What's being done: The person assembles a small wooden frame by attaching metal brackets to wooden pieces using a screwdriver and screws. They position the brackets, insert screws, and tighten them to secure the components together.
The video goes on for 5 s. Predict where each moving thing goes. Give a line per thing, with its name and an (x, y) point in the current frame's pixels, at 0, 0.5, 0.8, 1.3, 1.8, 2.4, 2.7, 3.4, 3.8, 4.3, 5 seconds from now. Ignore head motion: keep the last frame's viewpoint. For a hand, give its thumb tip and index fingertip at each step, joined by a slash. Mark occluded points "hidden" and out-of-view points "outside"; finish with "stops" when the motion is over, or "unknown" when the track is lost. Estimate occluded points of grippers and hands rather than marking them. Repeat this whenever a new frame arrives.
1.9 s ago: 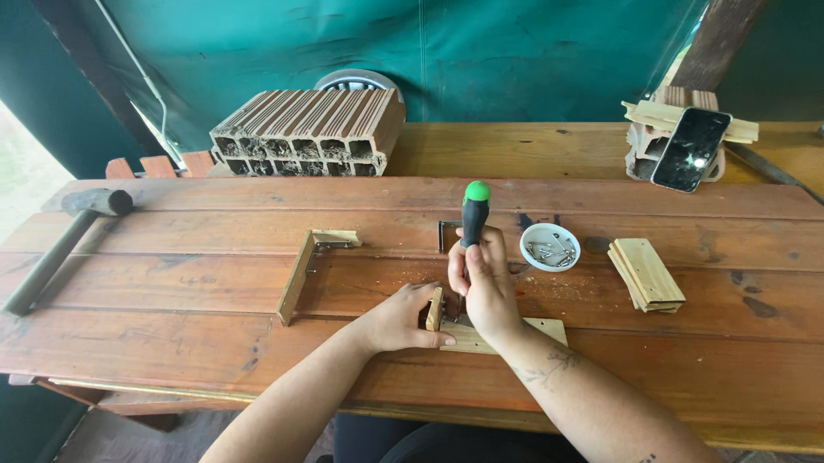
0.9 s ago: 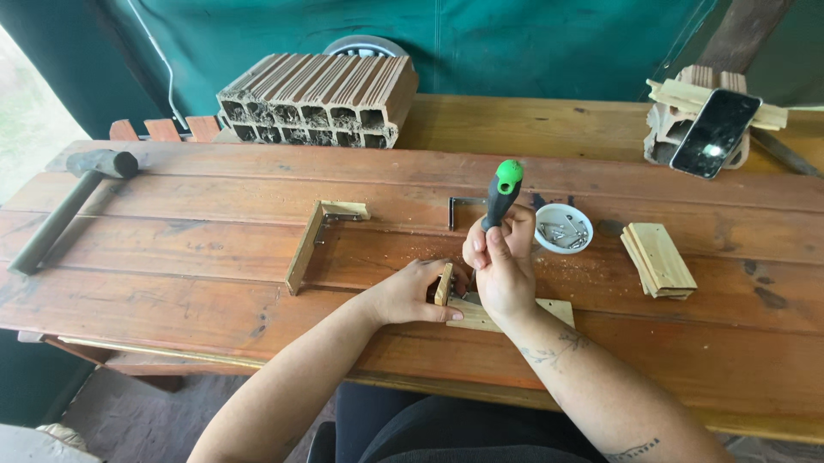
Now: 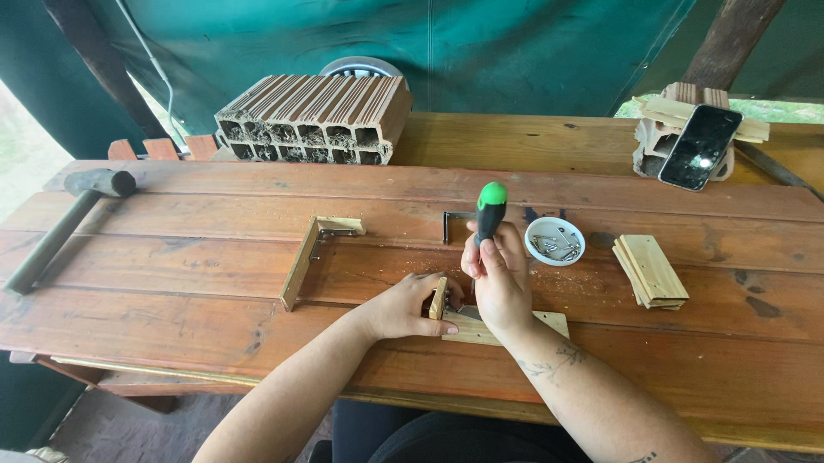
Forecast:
green and black screwdriver: (487, 226) (537, 201) (490, 204) (463, 275) (455, 272) stops
small wooden block with metal bracket: (439, 300) (440, 299) (439, 299) (439, 302) (438, 302) (440, 297) (439, 296) (439, 299) (433, 296) (432, 285) (429, 279)
left hand: (458, 333)/(458, 298) (458, 332)/(458, 298) (455, 332)/(456, 298) (450, 345)/(454, 287) (452, 343)/(455, 284) (448, 340)/(447, 283) (450, 339)/(442, 282) (446, 341)/(445, 285) (440, 335)/(444, 285) (439, 321)/(436, 277) (443, 311)/(432, 271)
right hand: (486, 241)/(475, 225) (537, 215)/(518, 197) (493, 220)/(497, 205) (479, 278)/(474, 265) (460, 306)/(462, 304) (463, 299)/(454, 300) (464, 301)/(468, 300) (468, 299)/(466, 294) (524, 256)/(526, 251) (507, 269)/(506, 263) (503, 351)/(490, 303)

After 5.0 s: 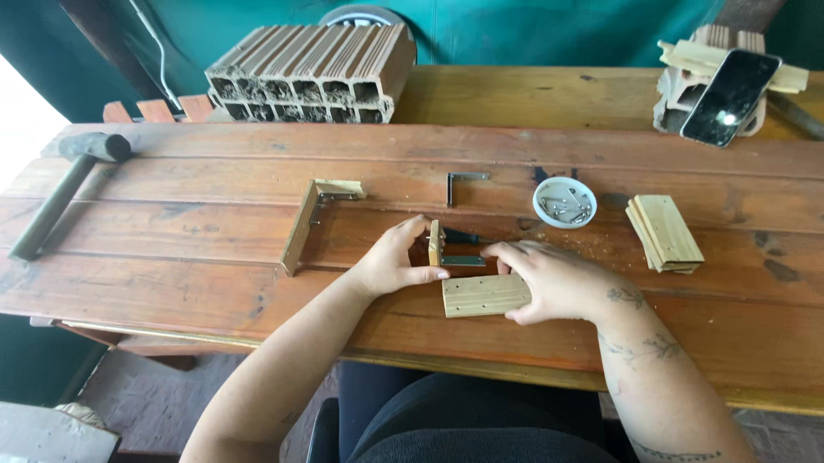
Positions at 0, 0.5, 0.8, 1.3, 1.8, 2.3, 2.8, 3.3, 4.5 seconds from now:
green and black screwdriver: (469, 238) (469, 238) (469, 238) (469, 238) (469, 238) (469, 238) (481, 215) (617, 160) (519, 199)
long wooden plank with holes: (500, 295) (507, 284) (550, 282) (740, 242) (718, 237) (727, 255) stops
small wooden block with metal bracket: (435, 244) (440, 242) (453, 252) (451, 262) (461, 275) (451, 285) (459, 283) (479, 289) (473, 287)
left hand: (450, 277)/(438, 236) (452, 277)/(440, 226) (465, 287)/(458, 229) (455, 292)/(465, 234) (474, 306)/(473, 259) (460, 315)/(460, 257) (467, 305)/(468, 260) (487, 315)/(491, 267) (467, 313)/(468, 265)
right hand: (511, 317)/(498, 269) (516, 310)/(500, 266) (549, 313)/(545, 265) (721, 246)/(750, 233) (710, 234)/(737, 224) (514, 242)/(512, 232) (484, 223)/(485, 212) (614, 171)/(614, 156) (491, 212)/(522, 182)

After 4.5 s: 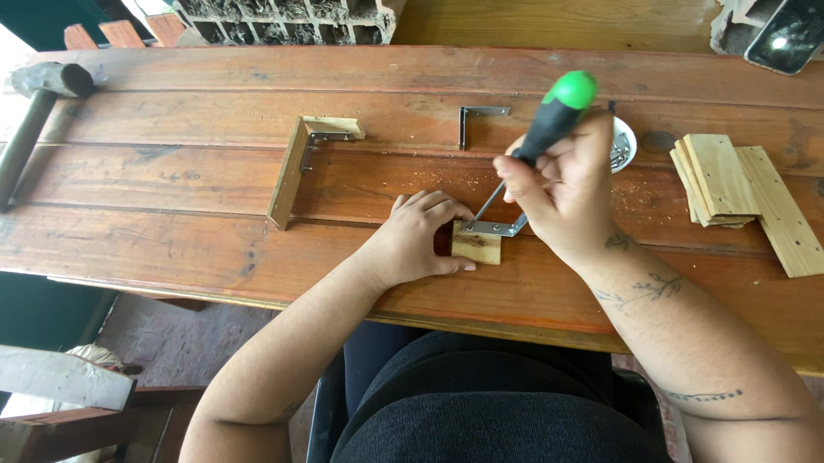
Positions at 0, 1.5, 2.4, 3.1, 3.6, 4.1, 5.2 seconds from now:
green and black screwdriver: (536, 141) (492, 119) (483, 130) (489, 147) (480, 146) (485, 129) (475, 141)
right hand: (500, 160)/(543, 121) (472, 144)/(489, 124) (495, 145)/(462, 125) (500, 155)/(462, 151) (499, 148)/(451, 140) (501, 135)/(458, 132) (493, 150)/(455, 127)

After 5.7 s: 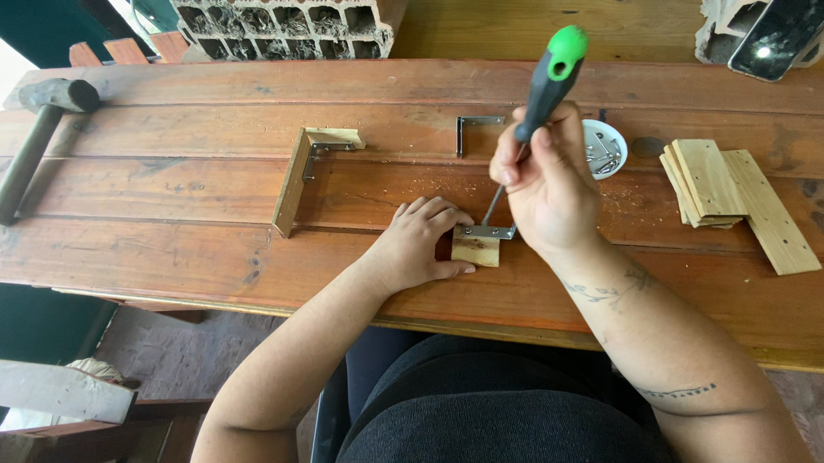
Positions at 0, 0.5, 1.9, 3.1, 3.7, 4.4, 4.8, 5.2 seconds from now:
green and black screwdriver: (536, 116) (552, 122) (541, 117) (530, 120) (533, 124) (514, 133) (522, 134) (507, 144)
right hand: (541, 134)/(526, 114) (531, 139)/(551, 118) (550, 134)/(543, 99) (536, 135)/(518, 122) (540, 135)/(511, 112) (509, 153)/(495, 133) (518, 154)/(500, 135) (510, 161)/(483, 146)

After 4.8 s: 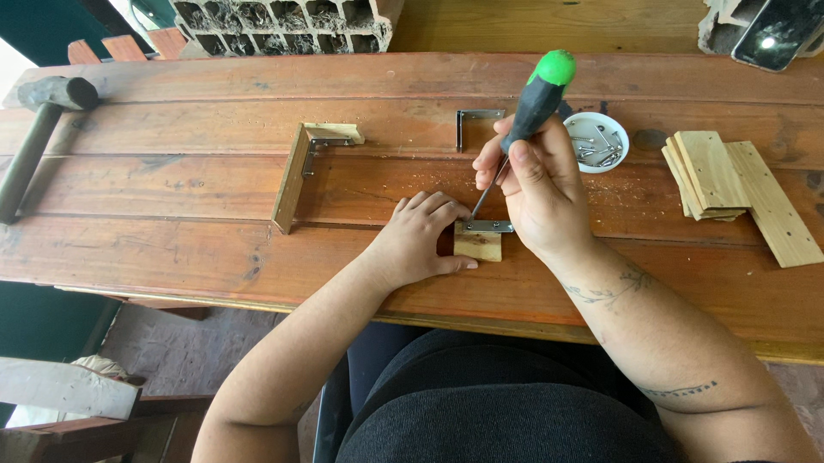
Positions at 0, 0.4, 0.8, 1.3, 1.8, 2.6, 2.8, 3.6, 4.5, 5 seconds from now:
green and black screwdriver: (523, 125) (508, 135) (488, 137) (496, 132) (513, 116) (485, 127) (486, 126) (622, 81) (559, 113) (536, 123)
right hand: (518, 145)/(501, 126) (510, 153)/(483, 138) (483, 158)/(462, 139) (491, 153)/(493, 126) (512, 137)/(497, 123) (501, 138)/(469, 127) (504, 133)/(468, 116) (623, 85)/(582, 87) (547, 123)/(525, 119) (528, 137)/(509, 129)

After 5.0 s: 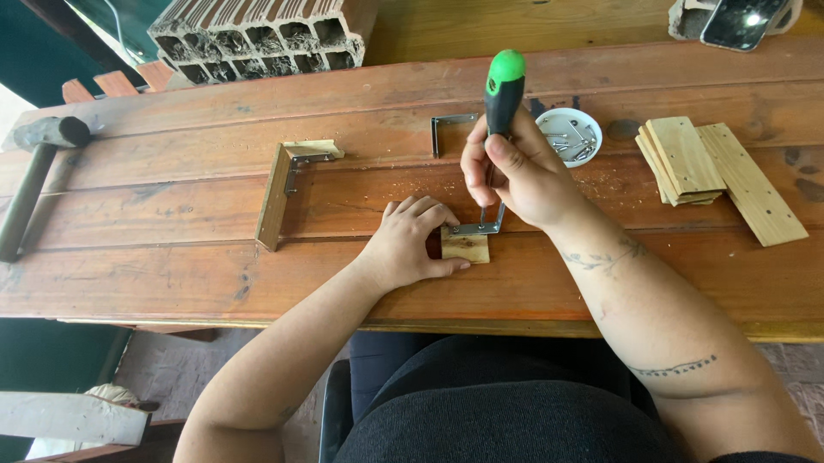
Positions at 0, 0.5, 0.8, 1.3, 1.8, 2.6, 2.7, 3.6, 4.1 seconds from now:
green and black screwdriver: (497, 125) (491, 117) (498, 114) (498, 109) (500, 109) (495, 112) (492, 111) (494, 109) (505, 107)
right hand: (491, 139)/(473, 133) (498, 126)/(476, 124) (498, 132)/(466, 116) (516, 116)/(477, 107) (500, 125)/(483, 93) (487, 133)/(478, 117) (499, 129)/(470, 114) (505, 128)/(488, 109) (520, 116)/(491, 107)

